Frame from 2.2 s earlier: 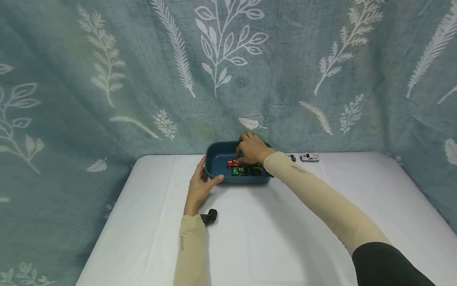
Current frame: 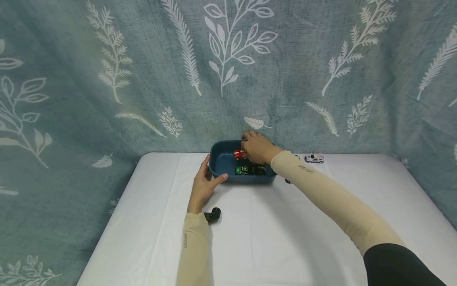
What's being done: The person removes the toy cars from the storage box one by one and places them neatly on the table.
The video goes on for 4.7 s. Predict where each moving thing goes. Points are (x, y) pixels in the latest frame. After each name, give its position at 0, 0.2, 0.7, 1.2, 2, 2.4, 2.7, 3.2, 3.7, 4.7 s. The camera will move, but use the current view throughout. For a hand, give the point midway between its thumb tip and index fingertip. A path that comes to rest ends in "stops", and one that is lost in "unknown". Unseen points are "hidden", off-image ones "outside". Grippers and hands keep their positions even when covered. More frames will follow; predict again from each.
red toy car: (241, 154) (242, 151) (270, 151) (303, 156) (319, 167) stops
right hand: (248, 153) (249, 150) (275, 151) (308, 156) (324, 166) (321, 166) (321, 167) (319, 163) (291, 155) (246, 162)

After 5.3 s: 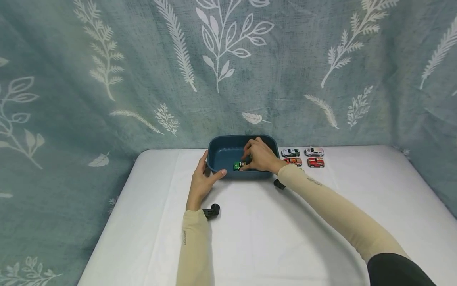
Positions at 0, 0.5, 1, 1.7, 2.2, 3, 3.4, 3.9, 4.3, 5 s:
bright green toy car: (241, 166) (239, 165) (249, 157) (290, 155) (315, 163) (319, 171) stops
right hand: (247, 165) (246, 165) (253, 157) (290, 156) (315, 165) (320, 171) (319, 172) (319, 169) (311, 153) (273, 146)

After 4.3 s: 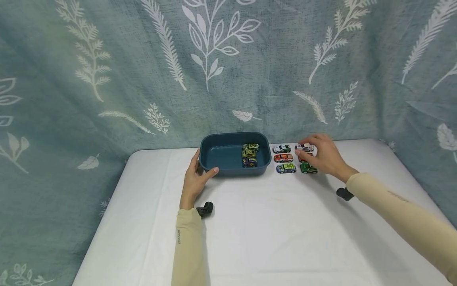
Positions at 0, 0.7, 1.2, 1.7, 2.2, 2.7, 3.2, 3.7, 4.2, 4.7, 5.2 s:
green camouflage toy car: (251, 146) (251, 146) (251, 146) (250, 146) (250, 146) (251, 147) (249, 143) (257, 135) (307, 134) (329, 146) (327, 147)
right hand: (301, 149) (264, 143) (260, 144) (259, 146) (259, 147) (259, 148) (259, 144) (268, 134) (315, 135) (337, 145) (337, 147)

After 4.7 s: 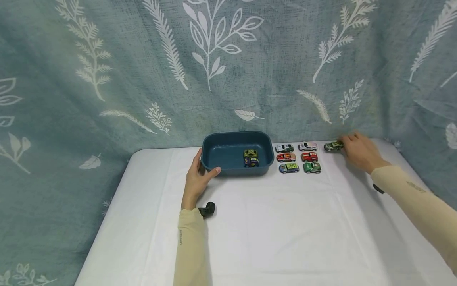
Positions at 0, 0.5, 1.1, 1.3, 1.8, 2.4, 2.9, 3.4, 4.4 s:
olive green toy car: (251, 153) (251, 153) (251, 153) (251, 153) (251, 153) (251, 153) (250, 153) (250, 154) (254, 140)
right hand: (342, 145) (341, 146) (342, 141) (332, 133) (268, 145) (257, 148) (256, 151) (257, 151) (262, 139)

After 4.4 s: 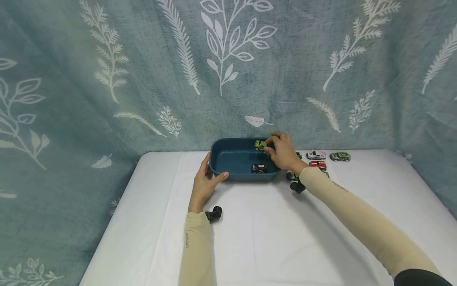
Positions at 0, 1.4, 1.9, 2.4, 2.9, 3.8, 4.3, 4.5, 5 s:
olive green toy car: (262, 145) (348, 158) (347, 165) (343, 165) stops
right hand: (270, 145) (351, 155) (351, 161) (349, 162) (347, 159) (270, 157) (266, 166) stops

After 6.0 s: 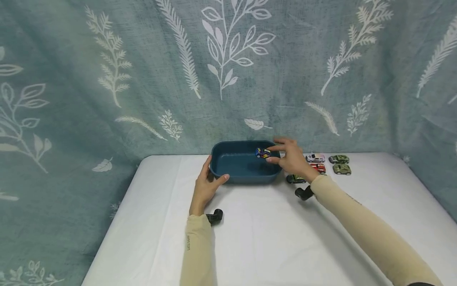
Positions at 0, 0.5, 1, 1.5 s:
dark blue toy car: (264, 153) (311, 163) (351, 173) (351, 180)
right hand: (272, 155) (318, 163) (356, 171) (356, 178)

